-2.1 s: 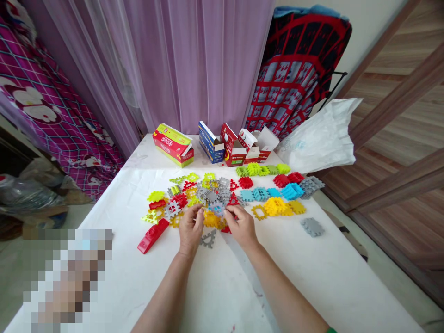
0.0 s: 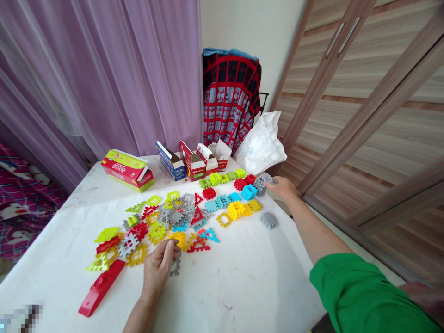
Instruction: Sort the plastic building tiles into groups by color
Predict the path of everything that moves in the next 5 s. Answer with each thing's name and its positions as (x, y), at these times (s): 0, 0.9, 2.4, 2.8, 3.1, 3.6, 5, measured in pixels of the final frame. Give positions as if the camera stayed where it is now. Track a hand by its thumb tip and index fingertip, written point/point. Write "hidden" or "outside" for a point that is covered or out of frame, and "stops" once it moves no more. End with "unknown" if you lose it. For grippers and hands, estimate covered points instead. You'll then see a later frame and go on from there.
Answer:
lavender-grey square frame tile: (267, 179) (265, 201) stops
left hand: (174, 243)/(178, 245) (175, 243)/(179, 245) (136, 239)/(149, 242) (135, 240)/(149, 242) (136, 239)/(149, 242) (137, 239)/(150, 241) (139, 239)/(151, 241)
right hand: (264, 183)/(271, 180) (264, 206)/(271, 204) (177, 229)/(176, 227) (181, 229)/(180, 232) (190, 224)/(186, 225) (187, 231)/(180, 221) (177, 247)/(177, 229)

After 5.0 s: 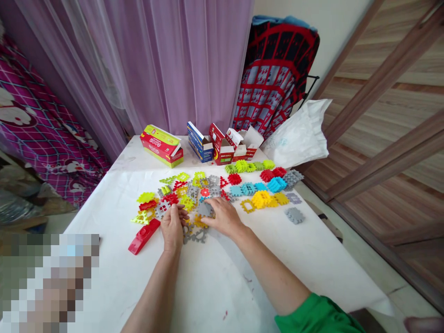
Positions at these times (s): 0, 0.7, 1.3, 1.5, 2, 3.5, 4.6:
solid grey square tile: (205, 210) (297, 212) (296, 213) stops
grey cut-out square tile: hidden hidden hidden hidden hidden (215, 204) (209, 214)
left hand: (175, 204)/(183, 208) (181, 204)/(187, 209) (181, 204)/(187, 208) (182, 204)/(187, 208) (182, 204)/(188, 209) (180, 205)/(188, 210) (212, 218)/(209, 221)
right hand: (204, 218)/(204, 203) (293, 212)/(301, 210) (292, 214)/(299, 212) (291, 215)/(300, 212) (290, 216)/(301, 211) (213, 207)/(209, 205) (211, 213)/(208, 210)

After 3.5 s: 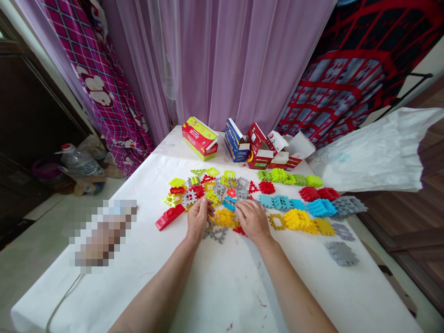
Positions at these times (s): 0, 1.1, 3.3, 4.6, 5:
grey cut-out square tile: (239, 206) (232, 215) (346, 234) stops
left hand: (207, 197)/(213, 204) (236, 221)/(232, 223) (193, 203)/(195, 206) (217, 224)/(218, 223) (215, 221)/(217, 222)
right hand: (238, 209)/(234, 206) (236, 216)/(233, 211) (352, 229)/(335, 217) (241, 211)/(237, 208) (242, 197)/(241, 193)

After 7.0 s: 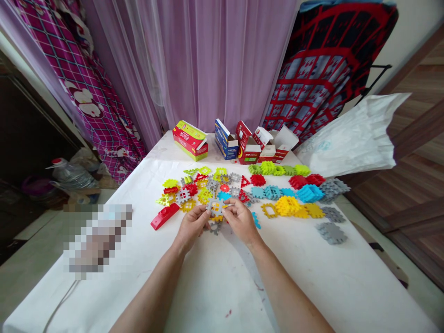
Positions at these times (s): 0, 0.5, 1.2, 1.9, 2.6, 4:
grey window tile: (217, 209) (220, 211) (349, 204) (334, 210) stops
left hand: (214, 210)/(212, 211) (220, 216)/(214, 214) (214, 218)/(215, 215) (203, 209)/(204, 209) (199, 195)/(200, 194) (222, 208)/(219, 213)
right hand: (223, 209)/(223, 204) (226, 220)/(220, 199) (346, 213)/(337, 196) (339, 219)/(325, 201) (267, 193)/(259, 189) (229, 202)/(224, 197)

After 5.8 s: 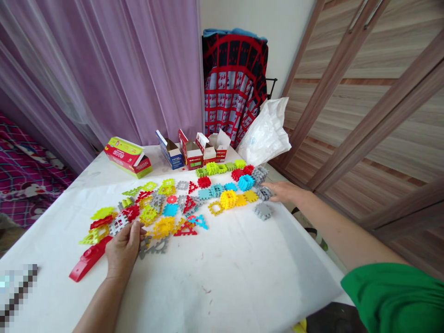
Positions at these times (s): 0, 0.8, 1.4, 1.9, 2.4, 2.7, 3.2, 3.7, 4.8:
grey window tile: hidden hidden hidden (164, 204) (156, 213) (155, 223) (166, 237) (259, 188) (264, 195)
left hand: (139, 224)/(142, 228) (127, 222)/(136, 226) (125, 221)/(136, 226) (126, 220)/(136, 225) (145, 222)/(149, 220) (147, 223)/(151, 224) (162, 234)/(168, 229) (141, 223)/(146, 221) (130, 222)/(134, 221)
right hand: (271, 199)/(261, 186) (161, 215)/(156, 203) (166, 210)/(170, 214) (167, 203)/(167, 203) (156, 213)/(153, 206) (162, 230)/(157, 220) (173, 242)/(157, 228) (263, 196)/(256, 183) (229, 203)/(223, 199)

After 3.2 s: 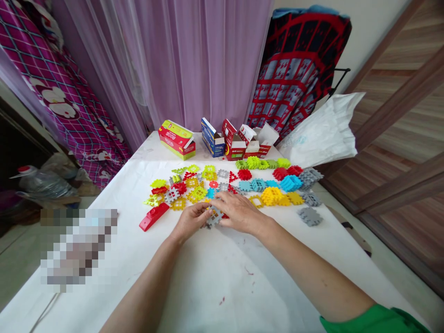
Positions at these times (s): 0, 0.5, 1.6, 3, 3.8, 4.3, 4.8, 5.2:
grey window tile: (215, 215) (310, 190) (311, 198) stops
red triangle tile: (228, 214) (228, 214) (228, 214) (226, 214) (230, 179) stops
left hand: (215, 211)/(215, 207) (197, 197)/(196, 196) (185, 194)/(185, 194) (186, 195)/(188, 195) stops
right hand: (220, 220)/(207, 204) (313, 199)/(305, 184) (274, 198)/(267, 193) (230, 218)/(229, 211) (235, 176)/(234, 173) (228, 209)/(228, 202) (227, 214)/(226, 211) (225, 212)/(224, 214)

